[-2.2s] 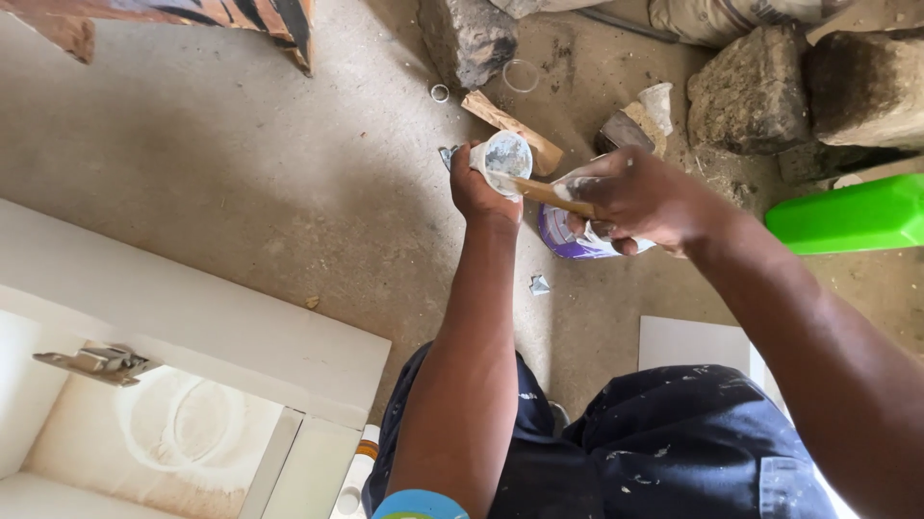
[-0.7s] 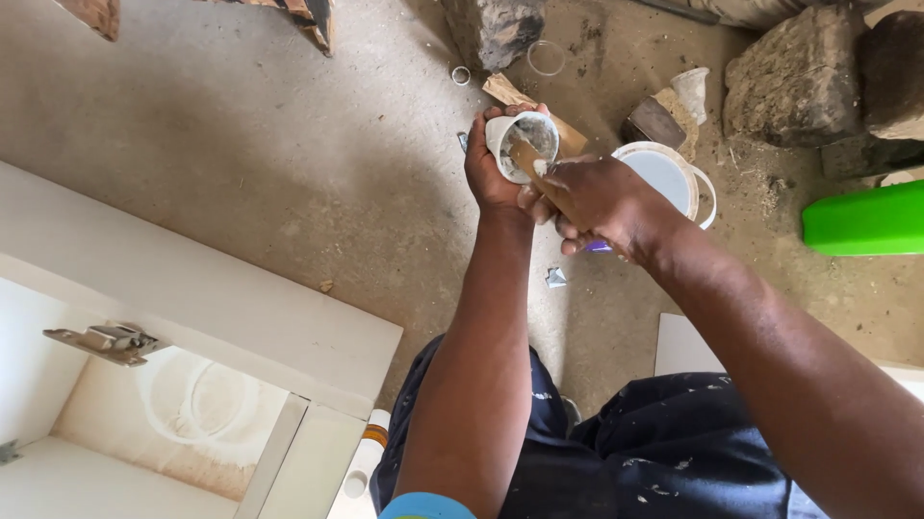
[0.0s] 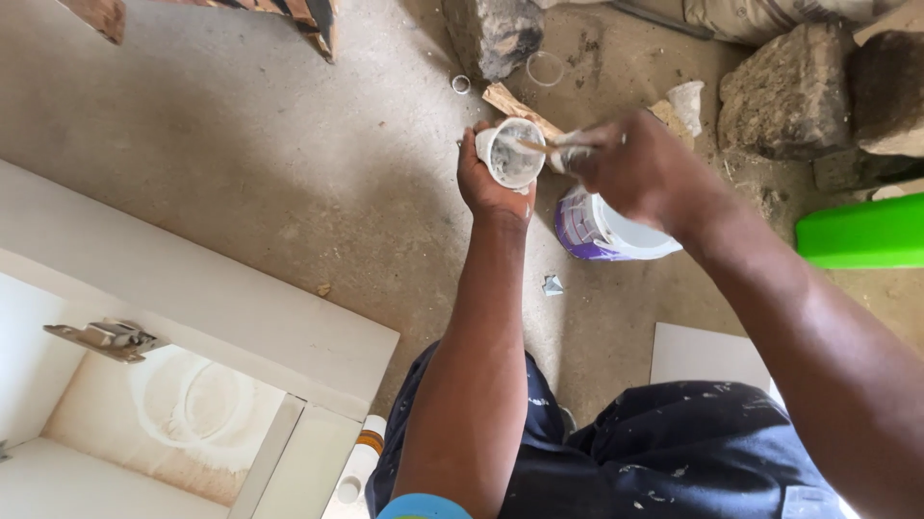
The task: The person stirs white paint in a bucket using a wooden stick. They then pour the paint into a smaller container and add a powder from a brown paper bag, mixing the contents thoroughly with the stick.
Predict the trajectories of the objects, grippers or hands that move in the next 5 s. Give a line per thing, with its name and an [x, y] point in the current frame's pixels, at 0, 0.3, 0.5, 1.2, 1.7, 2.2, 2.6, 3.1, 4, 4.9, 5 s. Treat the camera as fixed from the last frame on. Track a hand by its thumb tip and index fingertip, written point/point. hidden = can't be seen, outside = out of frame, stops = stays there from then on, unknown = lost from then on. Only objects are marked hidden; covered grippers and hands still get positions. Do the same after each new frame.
small white plastic cup: [513, 151] [517, 151] [520, 151] [534, 155] [541, 156] [539, 150] [535, 155] [525, 152] [541, 160] [537, 154] [535, 152]
wooden stirring stick: [544, 147] [538, 163] [538, 145] [548, 174] [542, 180] [547, 167] [537, 187] [562, 177] [552, 171] [542, 175] [545, 168]
left hand: [470, 130]/[482, 131] [475, 130]/[488, 128] [482, 124]/[495, 123] [496, 127]/[514, 128] [510, 118]/[525, 123] [506, 120]/[518, 120] [499, 124]/[518, 127] [495, 131]/[499, 130] [516, 124]/[528, 126] [505, 124]/[517, 126] [504, 128]/[513, 127]
right hand: [565, 172]/[553, 166] [581, 204]/[572, 198] [583, 189]/[584, 189] [572, 200]/[574, 213] [541, 168]/[546, 203] [575, 194]/[597, 207] [535, 206]/[553, 210] [593, 207]/[556, 217] [590, 202]/[587, 209] [554, 178]/[588, 211] [582, 174]/[572, 152]

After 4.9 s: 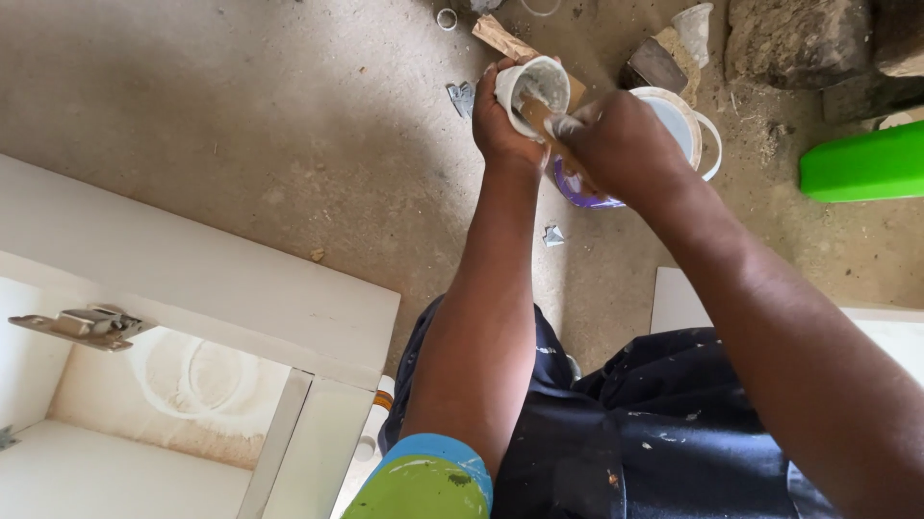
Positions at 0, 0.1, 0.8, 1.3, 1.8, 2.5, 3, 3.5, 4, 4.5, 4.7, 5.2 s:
small white plastic cup: [533, 97] [531, 95] [538, 100] [538, 102] [532, 105] [524, 100] [512, 100] [518, 98] [515, 101] [525, 105] [531, 103] [521, 100]
wooden stirring stick: [543, 121] [545, 112] [569, 109] [567, 85] [544, 141] [549, 121] [539, 135] [529, 125] [548, 123] [540, 142] [546, 137] [530, 119]
left hand: [497, 64]/[510, 65] [495, 68]/[505, 67] [509, 82]/[511, 80] [501, 74]/[513, 77] [498, 62]/[510, 68] [486, 64]/[497, 70] [472, 67]/[483, 72] [479, 67]/[488, 70] [478, 67]/[488, 72] [492, 55]/[511, 63] [499, 48]/[517, 59] [484, 59]/[498, 63]
right hand: [556, 123]/[595, 160] [587, 117]/[575, 92] [592, 115]/[583, 148] [619, 88]/[622, 109] [560, 137]/[550, 159] [584, 136]/[560, 134] [562, 152]/[538, 165] [552, 160]/[566, 174] [592, 150]/[567, 125] [544, 159]/[551, 173] [551, 135]/[546, 134] [547, 141]/[553, 93]

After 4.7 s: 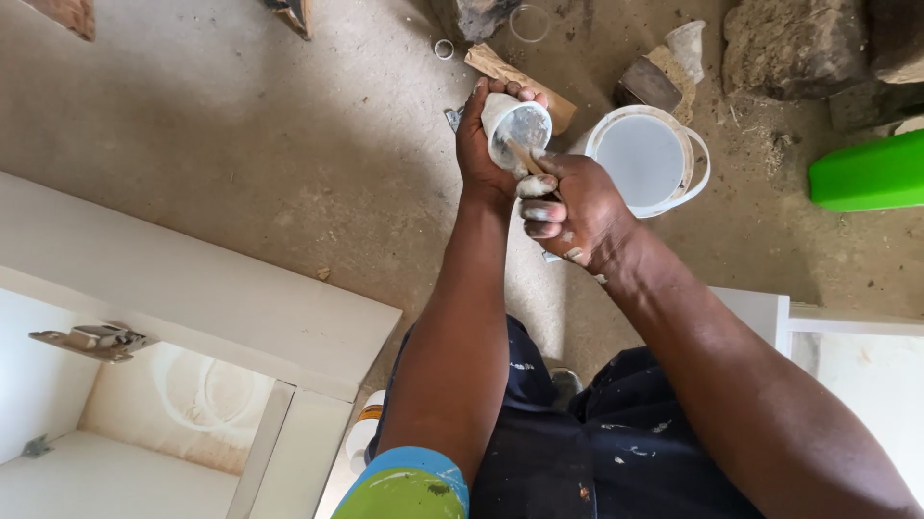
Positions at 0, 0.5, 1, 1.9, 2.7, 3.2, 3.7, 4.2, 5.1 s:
small white plastic cup: [517, 130] [510, 126] [493, 125] [495, 126] [499, 137] [499, 131] [492, 115] [496, 129] [502, 132]
wooden stirring stick: [528, 161] [513, 145] [497, 159] [532, 140] [514, 172] [502, 161] [502, 141] [514, 173] [513, 181]
left hand: [483, 80]/[501, 90] [474, 90]/[487, 93] [452, 93]/[469, 99] [452, 93]/[474, 93] [460, 89]/[473, 104] [456, 82]/[472, 95] [441, 84]/[466, 96] [449, 90]/[469, 100] [459, 81]/[483, 99]
right hand: [534, 160]/[529, 159] [528, 166]/[534, 121] [502, 180]/[494, 192] [548, 162]/[575, 183] [541, 201]/[552, 204] [493, 180]/[521, 189] [525, 169]/[527, 171] [523, 190]/[507, 176] [543, 188]/[537, 221]

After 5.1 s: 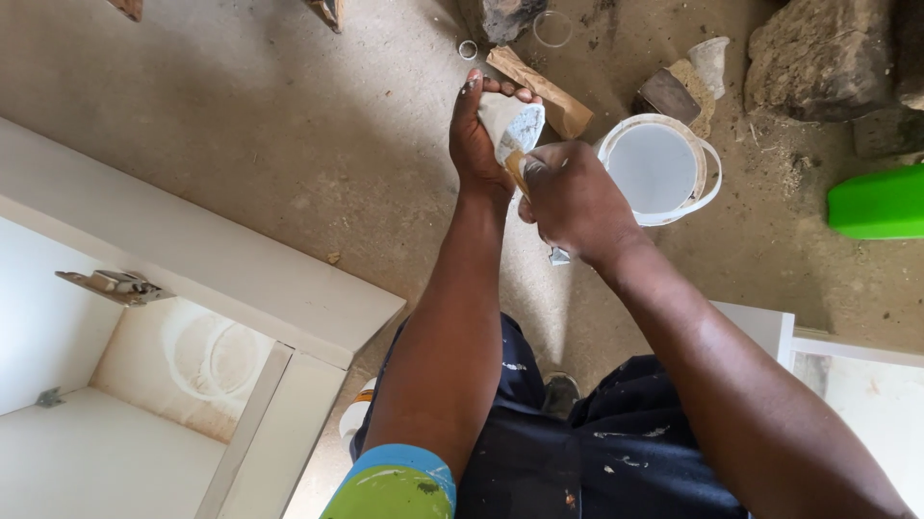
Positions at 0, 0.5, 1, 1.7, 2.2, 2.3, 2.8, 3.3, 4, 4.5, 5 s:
small white plastic cup: [513, 125] [496, 118] [504, 120] [498, 120] [495, 121] [499, 122] [505, 118] [510, 120] [505, 141] [465, 157] [494, 167]
wooden stirring stick: [517, 169] [518, 174] [518, 178] [548, 133] [532, 128] [525, 141] [507, 154] [509, 176] [503, 146] [470, 163] [493, 194]
brown paper bag: [541, 89] [541, 89] [541, 89] [541, 89] [541, 89] [541, 89] [541, 89] [541, 89] [523, 71] [511, 66] [464, 103]
left hand: [474, 73]/[496, 92] [447, 74]/[470, 82] [459, 73]/[479, 86] [462, 82]/[475, 93] [457, 76]/[476, 90] [464, 75]/[478, 90] [468, 66]/[482, 78] [470, 68]/[488, 86] [481, 126]/[488, 130] [436, 140]/[442, 148] [494, 138]/[484, 139]
right hand: [545, 178]/[537, 209] [514, 147]/[499, 207] [519, 153]/[510, 208] [553, 149]/[563, 173] [573, 146]/[548, 143] [557, 157]/[543, 170] [515, 145]/[497, 169] [516, 167]/[508, 205] [546, 124]/[536, 110] [533, 107]/[540, 85] [527, 149]/[536, 131]

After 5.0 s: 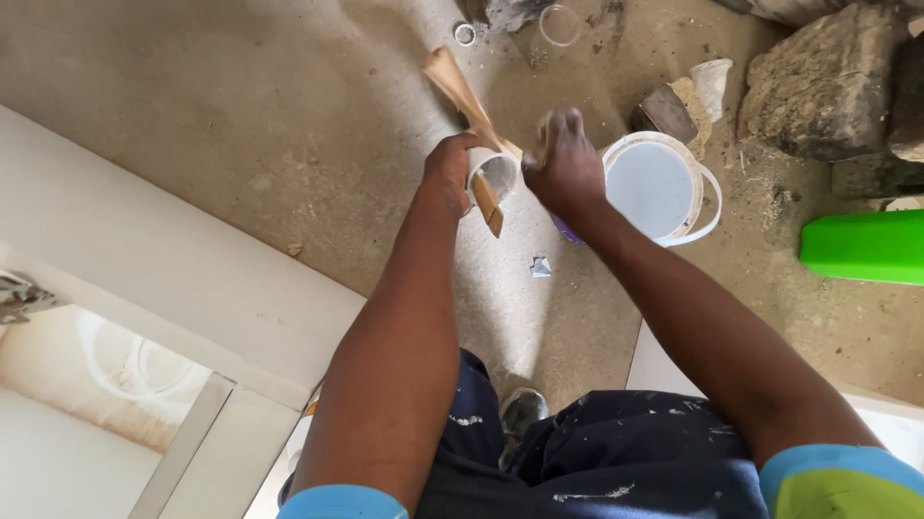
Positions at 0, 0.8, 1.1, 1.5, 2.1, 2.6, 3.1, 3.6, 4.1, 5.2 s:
small white plastic cup: [491, 174] [469, 175] [489, 189] [485, 193] [499, 214] [498, 224] [475, 177] [486, 136] [480, 134] [512, 139]
wooden stirring stick: [487, 203] [485, 218] [485, 241] [473, 251] [477, 265] [475, 271] [477, 231] [516, 173] [515, 171] [545, 173]
brown paper bag: [468, 101] [495, 109] [497, 142] [493, 140] [519, 165] [524, 151] [526, 191] [518, 204] [545, 177] [541, 162]
left hand: [495, 143]/[482, 141] [459, 137]/[455, 147] [501, 142]/[499, 157] [509, 147]/[502, 161] [518, 187]/[519, 192] [531, 207]/[524, 207] [474, 142]/[469, 148] [469, 108]/[478, 117] [460, 107]/[472, 114] [485, 114]/[514, 117]
right hand: [531, 160]/[543, 142] [515, 175]/[516, 155] [512, 202]/[516, 181] [508, 156]/[508, 135] [549, 165]/[534, 175] [518, 176]/[528, 153] [530, 213]/[543, 203] [499, 167]/[512, 177] [517, 207]/[521, 201] [600, 128]/[590, 121]

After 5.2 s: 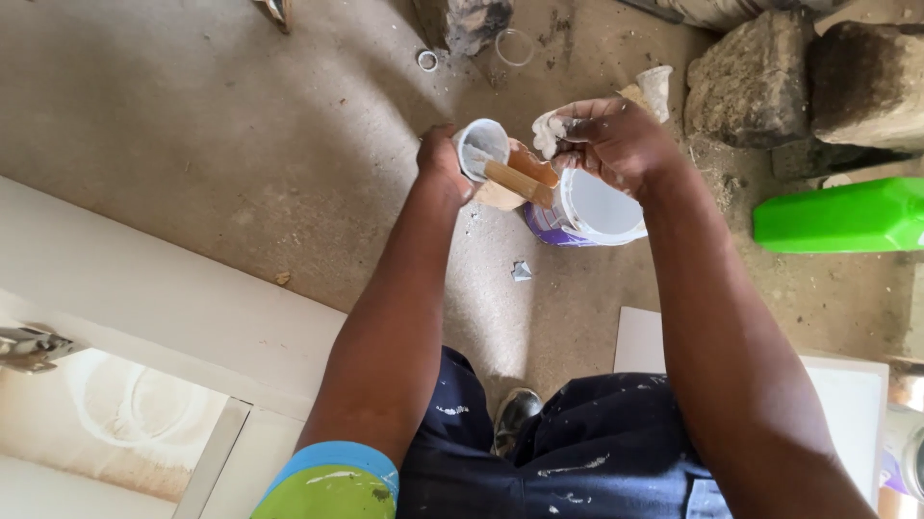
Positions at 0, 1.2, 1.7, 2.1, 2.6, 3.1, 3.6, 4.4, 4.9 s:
small white plastic cup: [481, 150] [481, 130] [471, 135] [469, 131] [466, 119] [469, 197] [448, 312] [430, 404] [368, 418]
wooden stirring stick: [514, 179] [502, 123] [481, 170] [492, 164] [479, 153] [569, 253] [594, 391] outside outside
left hand: [453, 129]/[480, 130] [462, 108]/[477, 108] [445, 100]/[451, 104] [447, 99]/[455, 98] [428, 85]/[434, 103] [402, 149]/[431, 168] [295, 211]/[356, 252] [285, 313]/[335, 318] [214, 357]/[272, 355]
right hand: [558, 134]/[549, 128] [531, 155]/[527, 165] [509, 157]/[506, 168] [494, 165]/[487, 183] [490, 176]/[505, 193] [600, 252]/[554, 242] unknown

